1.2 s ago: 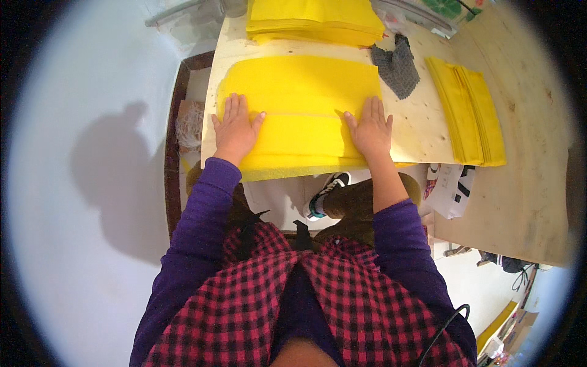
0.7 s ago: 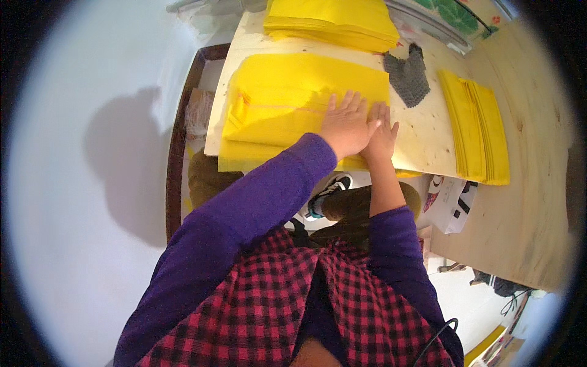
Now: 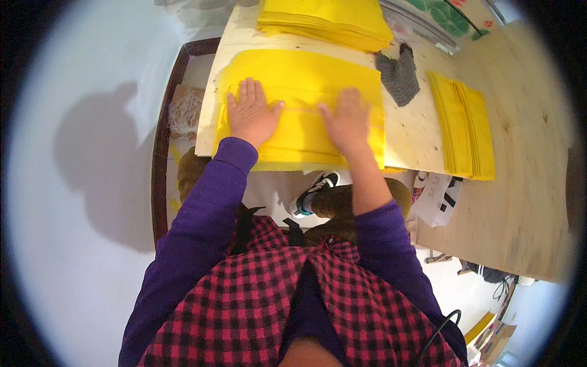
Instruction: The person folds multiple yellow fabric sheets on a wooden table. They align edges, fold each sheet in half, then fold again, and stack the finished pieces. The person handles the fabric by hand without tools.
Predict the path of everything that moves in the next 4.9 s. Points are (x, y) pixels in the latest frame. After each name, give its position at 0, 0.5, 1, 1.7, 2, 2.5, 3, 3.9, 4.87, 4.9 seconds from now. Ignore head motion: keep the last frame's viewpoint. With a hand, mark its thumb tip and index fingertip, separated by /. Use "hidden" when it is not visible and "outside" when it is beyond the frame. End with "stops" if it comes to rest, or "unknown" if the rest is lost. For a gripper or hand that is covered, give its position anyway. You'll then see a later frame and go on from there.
folded yellow fabric bundle: (299, 120) (302, 123) (301, 122) (305, 122) (310, 122) (338, 140) (338, 162) (361, 206) (400, 187) (402, 184)
right hand: (321, 106)/(346, 90) (348, 117)/(370, 102) (287, 105)/(309, 83) (349, 109)/(353, 97) (352, 114)/(357, 101) (378, 132)/(380, 123) (390, 162)/(390, 161) (424, 225)/(425, 218) (435, 229)/(438, 225) (436, 228)/(439, 224)

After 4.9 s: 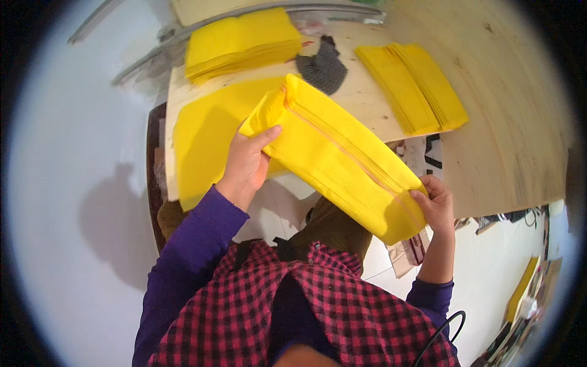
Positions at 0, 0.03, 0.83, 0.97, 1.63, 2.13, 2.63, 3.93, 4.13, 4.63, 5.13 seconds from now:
folded yellow fabric bundle: (338, 160) (340, 157) (401, 105) (406, 102) (397, 99) (394, 98) (394, 92) (393, 85) stops
left hand: (276, 128)/(271, 106) (284, 126)/(278, 103) (367, 49)/(365, 42) (372, 46)/(368, 42) (368, 51)/(365, 49) (364, 51)/(356, 47) (362, 49)/(346, 38) (194, 159)/(190, 142) (191, 167)/(187, 151) (191, 162)/(192, 153) (186, 148)/(178, 142)
right hand: (412, 191)/(413, 185) (413, 190)/(414, 184) (436, 138)/(435, 136) (440, 128)/(438, 126) (433, 113)/(436, 111) (432, 114)/(433, 111) (428, 121)/(430, 113) (295, 133)/(294, 118) (292, 127)/(293, 114) (300, 123)/(299, 116) (311, 112)/(316, 96)

